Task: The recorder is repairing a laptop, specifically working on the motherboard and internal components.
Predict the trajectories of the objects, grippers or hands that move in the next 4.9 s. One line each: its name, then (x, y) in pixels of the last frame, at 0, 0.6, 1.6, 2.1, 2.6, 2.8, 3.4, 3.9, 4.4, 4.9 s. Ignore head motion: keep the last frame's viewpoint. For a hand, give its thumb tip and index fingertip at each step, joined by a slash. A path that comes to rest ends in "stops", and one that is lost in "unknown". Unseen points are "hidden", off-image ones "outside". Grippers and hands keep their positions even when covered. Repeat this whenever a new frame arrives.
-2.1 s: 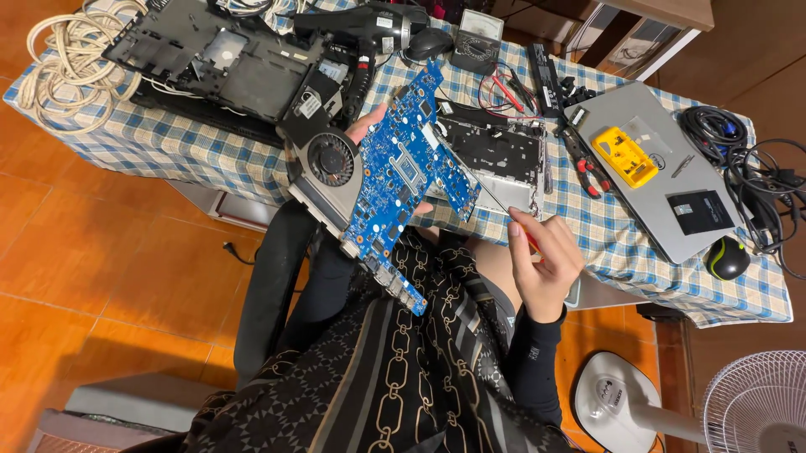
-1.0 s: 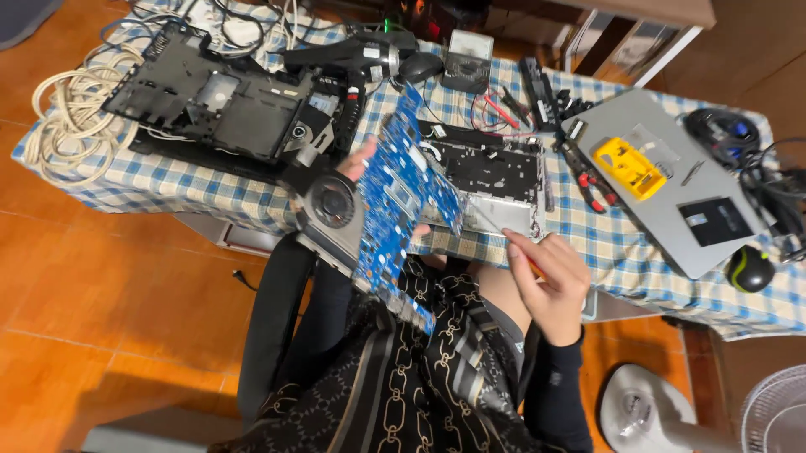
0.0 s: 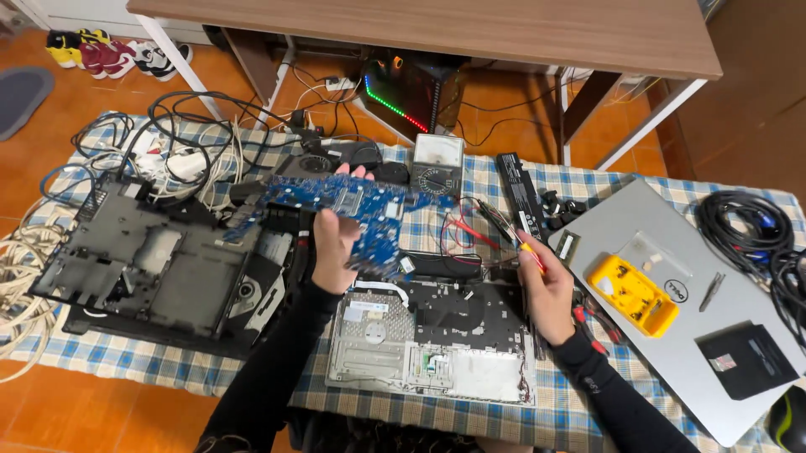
blue laptop motherboard with fan: (343, 201) (358, 189) (359, 189) (359, 187) (360, 186) (359, 185) (363, 183) (376, 189) (372, 189) (381, 187)
red and yellow screwdriver: (521, 244) (518, 247) (517, 245) (519, 247) (520, 250) (519, 249) (537, 245) (545, 241) (538, 239) (546, 234)
left hand: (320, 214)/(345, 167) (345, 202)/(354, 162) (345, 198)/(357, 162) (344, 196)/(357, 162) (350, 198)/(354, 161) (351, 196)/(352, 160) (359, 195)/(357, 160) (369, 205)/(375, 163) (357, 202)/(369, 163) (367, 198)/(380, 161)
right hand: (522, 258)/(519, 235) (521, 259)/(517, 241) (520, 256)/(514, 238) (523, 258)/(516, 241) (523, 259)/(518, 244) (522, 258)/(517, 242) (541, 255)/(535, 240) (551, 251)/(543, 236) (543, 249)/(535, 233) (552, 241)/(543, 227)

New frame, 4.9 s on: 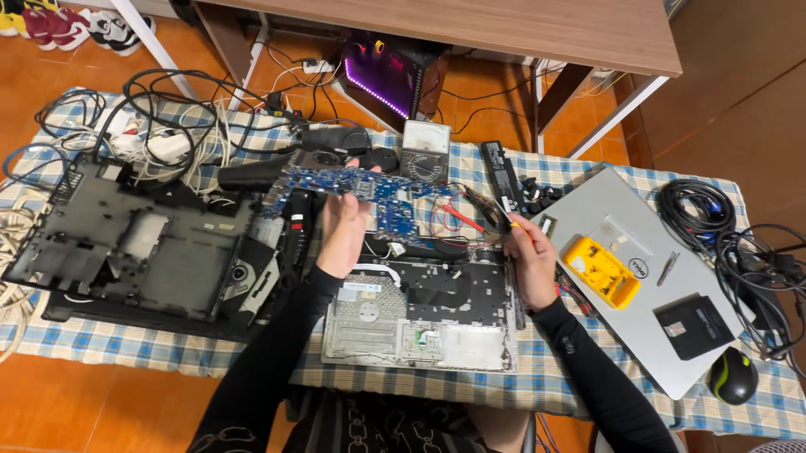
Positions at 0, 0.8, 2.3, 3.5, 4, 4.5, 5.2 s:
blue laptop motherboard with fan: (359, 187) (366, 190) (345, 189) (370, 207) (385, 223) stops
red and yellow screwdriver: (513, 224) (513, 225) (512, 225) (513, 238) (515, 246) stops
left hand: (347, 200)/(355, 162) (350, 202)/(364, 167) (317, 188)/(368, 167) (341, 191)/(399, 196) (364, 208)/(412, 216) (368, 210)/(413, 216) (372, 211)/(414, 216)
right hand: (517, 230)/(509, 217) (518, 233)/(510, 219) (516, 235)/(510, 219) (515, 245)/(512, 234) (518, 253)/(518, 240) stops

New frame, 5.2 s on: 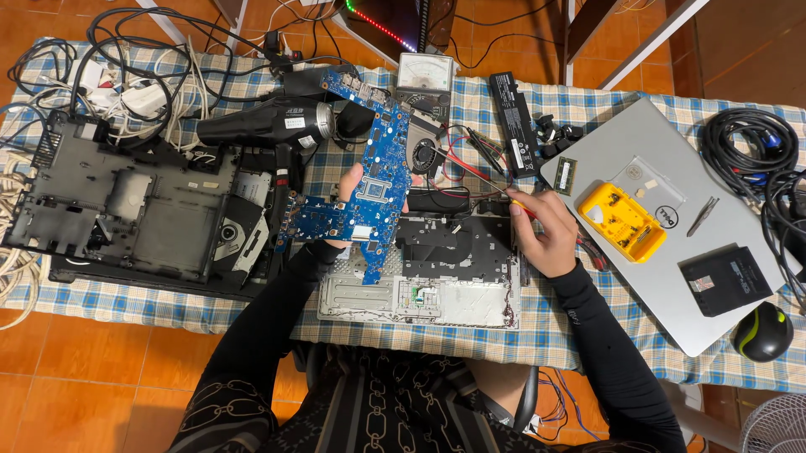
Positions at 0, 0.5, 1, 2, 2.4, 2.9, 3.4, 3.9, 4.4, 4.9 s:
red and yellow screwdriver: (508, 196) (511, 196) (509, 196) (507, 198) (508, 199) (507, 197) (508, 197) (508, 196) (510, 199) (526, 192)
right hand: (514, 206)/(513, 191) (519, 204)/(517, 190) (519, 205)/(517, 192) (517, 206)/(513, 194) (515, 208)/(513, 196) (515, 207)/(514, 194) (515, 207)/(513, 195) (517, 206)/(515, 196) (519, 207)/(516, 197) (534, 201)/(532, 191)

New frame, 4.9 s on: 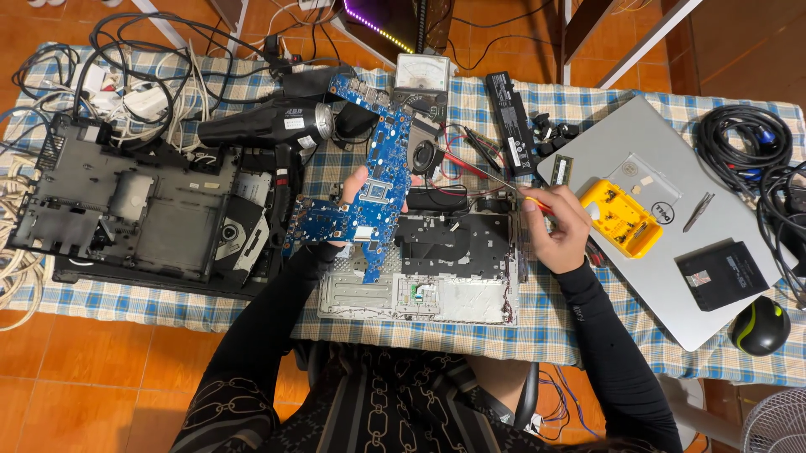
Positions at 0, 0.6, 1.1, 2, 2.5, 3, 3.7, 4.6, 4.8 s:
blue laptop motherboard with fan: (383, 176) (381, 172) (370, 168) stops
red and yellow screwdriver: (520, 191) (528, 174) (531, 173) (529, 185) stops
left hand: (361, 165)/(407, 170) (359, 162)/(406, 165) (346, 156)/(399, 160) stops
right hand: (529, 201)/(526, 190) (527, 187)/(524, 167) (536, 183)/(523, 172) (523, 182)/(519, 171) (523, 183)/(520, 173) (525, 185)/(520, 173) stops

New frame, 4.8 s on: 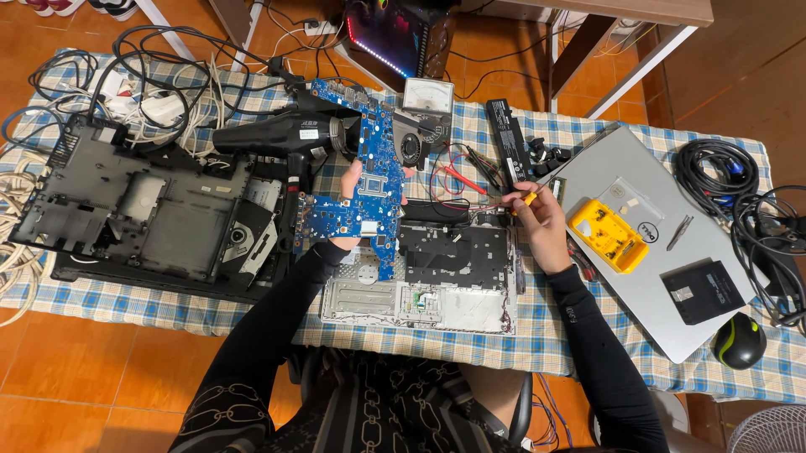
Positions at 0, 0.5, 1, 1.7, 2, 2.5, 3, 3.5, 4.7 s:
blue laptop motherboard with fan: (377, 171) (378, 172) (376, 171) (377, 172) (377, 172) (379, 168) (390, 173) (391, 182) (403, 193)
red and yellow screwdriver: (524, 203) (524, 203) (524, 202) (524, 202) (524, 202) (527, 202) (539, 191) (539, 206) (528, 213)
left hand: (354, 159)/(399, 162) (355, 159)/(400, 163) (354, 159)/(400, 162) (355, 160)/(401, 165) (356, 160)/(402, 165) (355, 155)/(404, 160) (365, 158)/(420, 166) (368, 176)/(419, 174) (383, 189)/(423, 194)
right hand: (517, 201)/(515, 186) (517, 201)/(514, 186) (515, 201)/(513, 186) (515, 202)/(513, 187) (515, 202)/(514, 187) (515, 203)/(514, 190) (527, 197)/(535, 171) (537, 210)/(535, 203) (529, 218)/(531, 211)

